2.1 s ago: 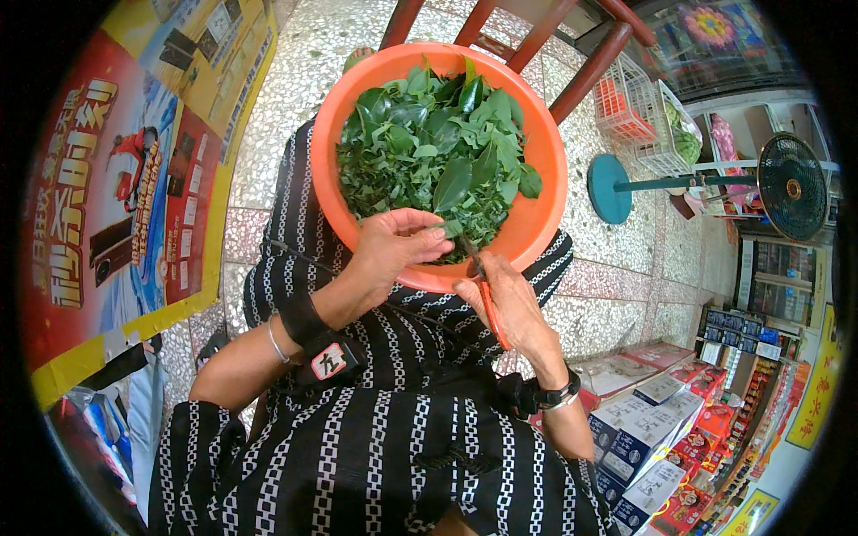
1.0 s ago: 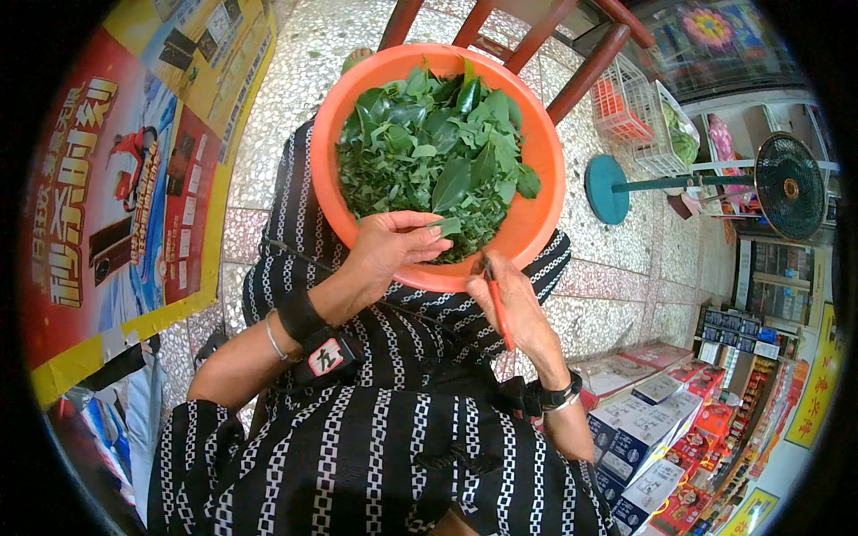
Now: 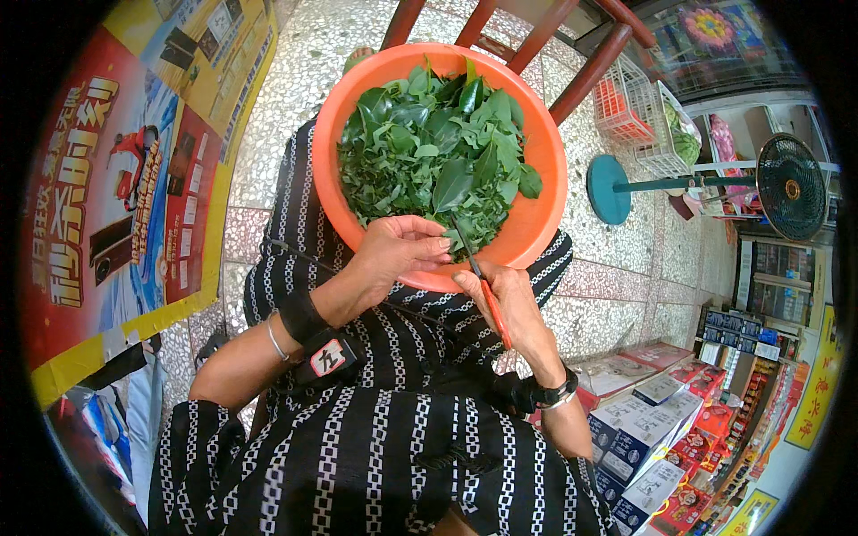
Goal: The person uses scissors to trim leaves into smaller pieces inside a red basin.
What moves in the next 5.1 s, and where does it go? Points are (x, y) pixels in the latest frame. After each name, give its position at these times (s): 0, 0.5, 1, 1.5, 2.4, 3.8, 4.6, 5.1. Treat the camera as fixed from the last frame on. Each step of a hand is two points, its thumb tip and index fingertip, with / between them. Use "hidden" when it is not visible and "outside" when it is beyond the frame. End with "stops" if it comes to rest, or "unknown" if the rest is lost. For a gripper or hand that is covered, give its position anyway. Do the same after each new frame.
red-handled scissors: (483, 283) (482, 288) (491, 284) (481, 285) (507, 271) (499, 251) (491, 276) (487, 284)
broad green leaf: (452, 185) (452, 185) (452, 185) (452, 185) (460, 173) (458, 252) (451, 240) (449, 243)
left hand: (442, 241)/(444, 234) (441, 237)/(440, 231) (438, 229)/(440, 221) (447, 235)/(441, 223) (439, 213)/(450, 199) (455, 264)/(467, 230) (435, 239)/(445, 242) (435, 244)/(442, 250)
right hand: (453, 280)/(479, 287) (452, 285)/(482, 283) (463, 279)/(482, 278) (452, 280)/(477, 293) (488, 261)/(493, 288) (474, 246)/(477, 257) (470, 268)/(483, 277) (464, 276)/(482, 280)

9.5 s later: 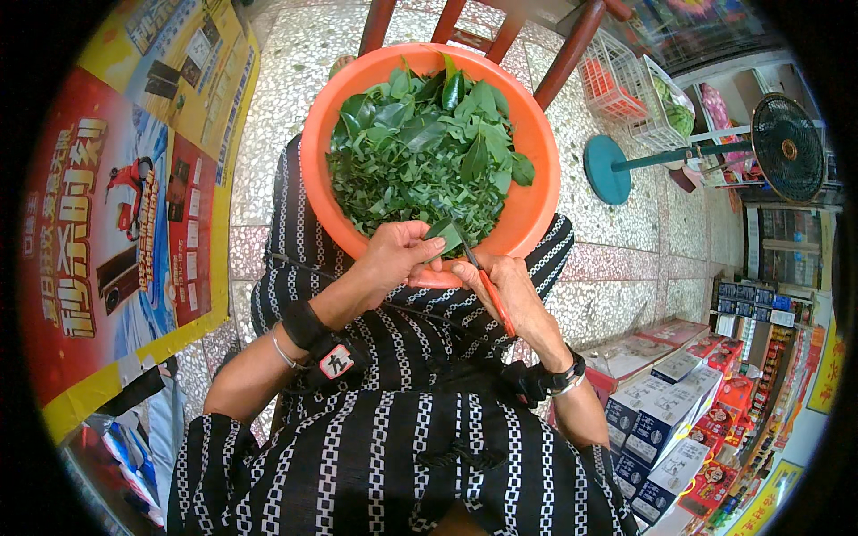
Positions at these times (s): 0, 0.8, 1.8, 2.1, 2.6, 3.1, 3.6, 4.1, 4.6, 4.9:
broad green leaf: (445, 237) (443, 233) (446, 244) (440, 230) (440, 239) (431, 207) (436, 222) (443, 235) hidden hidden
left hand: (442, 241)/(443, 250) (438, 234)/(439, 240) (442, 241)/(442, 240) (432, 233)/(433, 228) (435, 241)/(437, 236) (422, 213)/(420, 206) (430, 222)/(430, 215) (437, 233)/(437, 228) (370, 139)/(357, 131) (416, 146)/(389, 113)
right hand: (454, 270)/(478, 282) (463, 261)/(485, 273) (448, 280)/(478, 277) (457, 266)/(481, 274) (448, 274)/(475, 286) (448, 283)/(476, 264) (459, 264)/(483, 276) (457, 273)/(476, 287) (460, 260)/(479, 279) (462, 265)/(481, 281)

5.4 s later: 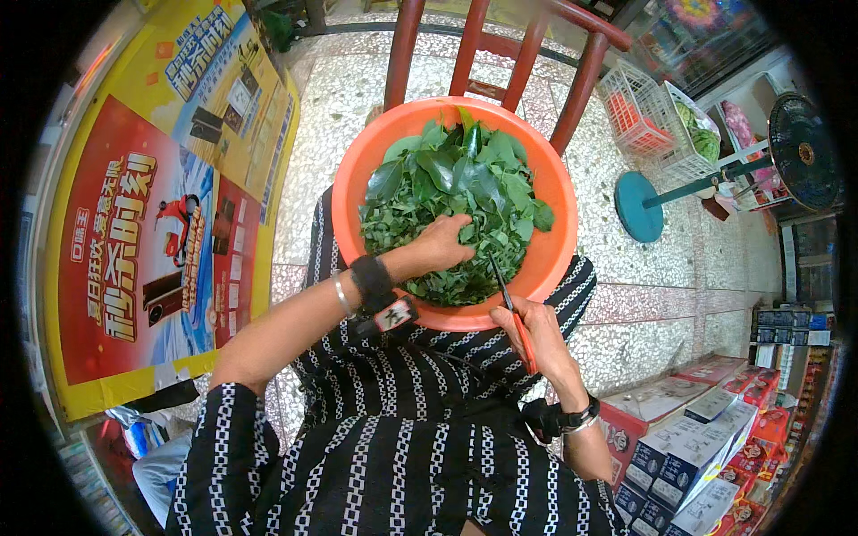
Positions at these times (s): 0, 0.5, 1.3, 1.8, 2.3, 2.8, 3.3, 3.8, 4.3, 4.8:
red-handled scissors: (512, 310) (503, 308) (499, 315) (517, 266) (503, 237) (499, 237) (498, 243) (491, 262) (490, 269) (516, 257)
green leaf with pale underside: hidden (443, 267) (445, 271) (426, 216) (469, 233) (457, 239) (459, 245) (450, 250) (445, 268) (444, 239)
left hand: (471, 250)/(467, 218) (400, 163)/(403, 155) (426, 266)/(446, 250) (425, 226)/(433, 225) (465, 244)/(471, 256) (464, 224)/(473, 242) (459, 244)/(453, 252) (456, 246)/(441, 252) (449, 266)/(435, 263) (448, 226)/(455, 233)
right hand: (492, 309)/(505, 322) (483, 306)/(495, 323) (470, 314)/(505, 336) (499, 252)/(496, 271) (480, 236)/(486, 243) (478, 235)/(480, 242) (472, 242)/(476, 248) (466, 261)/(473, 262) (461, 272)/(468, 277) (493, 248)/(490, 255)

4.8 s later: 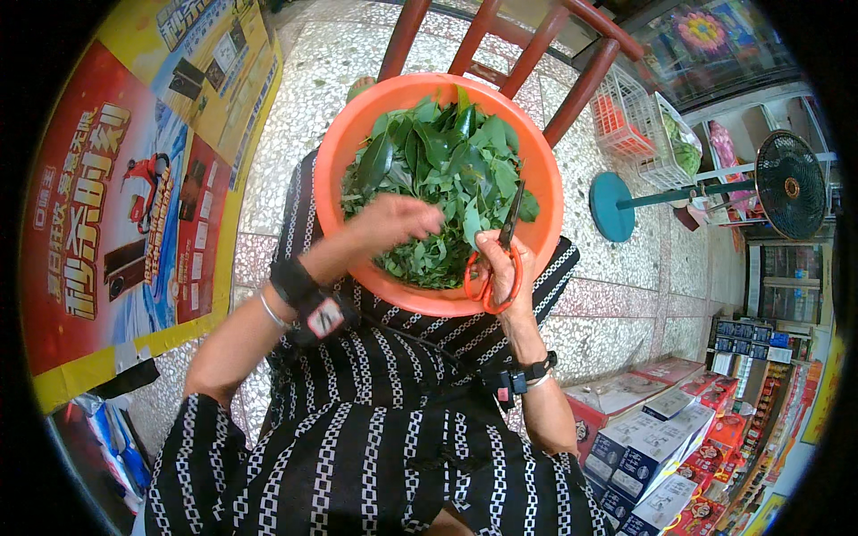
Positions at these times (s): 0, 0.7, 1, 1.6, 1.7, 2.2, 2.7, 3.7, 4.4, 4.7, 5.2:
red-handled scissors: (503, 245) (495, 287) (488, 279) (483, 294) (485, 295) (487, 298) (480, 305) (485, 314) (478, 311) (489, 308) (480, 313)
green leaf with pale underside: (441, 221) (430, 219) (440, 250) (435, 254) (428, 242) (438, 255) (445, 262) (453, 260) (451, 267) (445, 259) (447, 269)
left hand: (437, 207)/(441, 214) (434, 226)/(435, 225) (438, 254)/(439, 256) (436, 258)/(438, 260) (429, 251)/(432, 251) (436, 265)/(438, 264) (440, 272)/(442, 270) (440, 266)/(442, 256) (441, 273)/(440, 259) (438, 264)/(429, 250) (442, 273)/(434, 255)
right hand: (481, 234)/(476, 240) (469, 283)/(487, 281) (465, 269)/(483, 293) (458, 293)/(481, 308) (459, 295)/(480, 303) (459, 296)/(481, 310) (457, 301)/(481, 315) (461, 310)/(482, 305) (452, 314)/(477, 316) (463, 306)/(481, 315) (457, 307)/(474, 330)

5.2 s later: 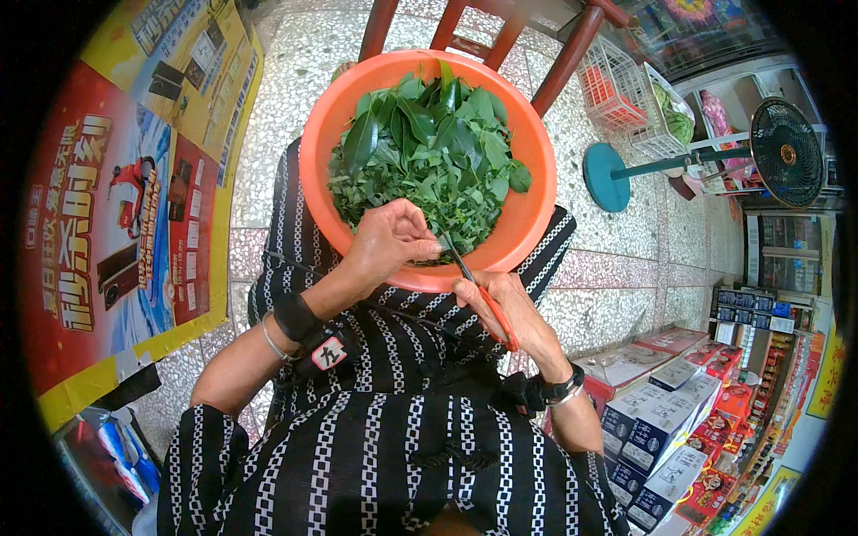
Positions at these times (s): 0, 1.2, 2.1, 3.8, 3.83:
red-handled scissors: (477, 287) (485, 273) (494, 269) (491, 243) (493, 242)
glossy green leaf: hidden hidden (381, 158) (440, 239) (443, 239)
left hand: (436, 248)/(426, 230) (429, 237)/(431, 210) (384, 168)/(390, 162) (450, 237)/(453, 233) (451, 237)/(454, 233)
right hand: (454, 282)/(473, 304) (467, 268)/(479, 298) (478, 259)/(487, 292) (465, 233)/(463, 249) (465, 233)/(463, 248)

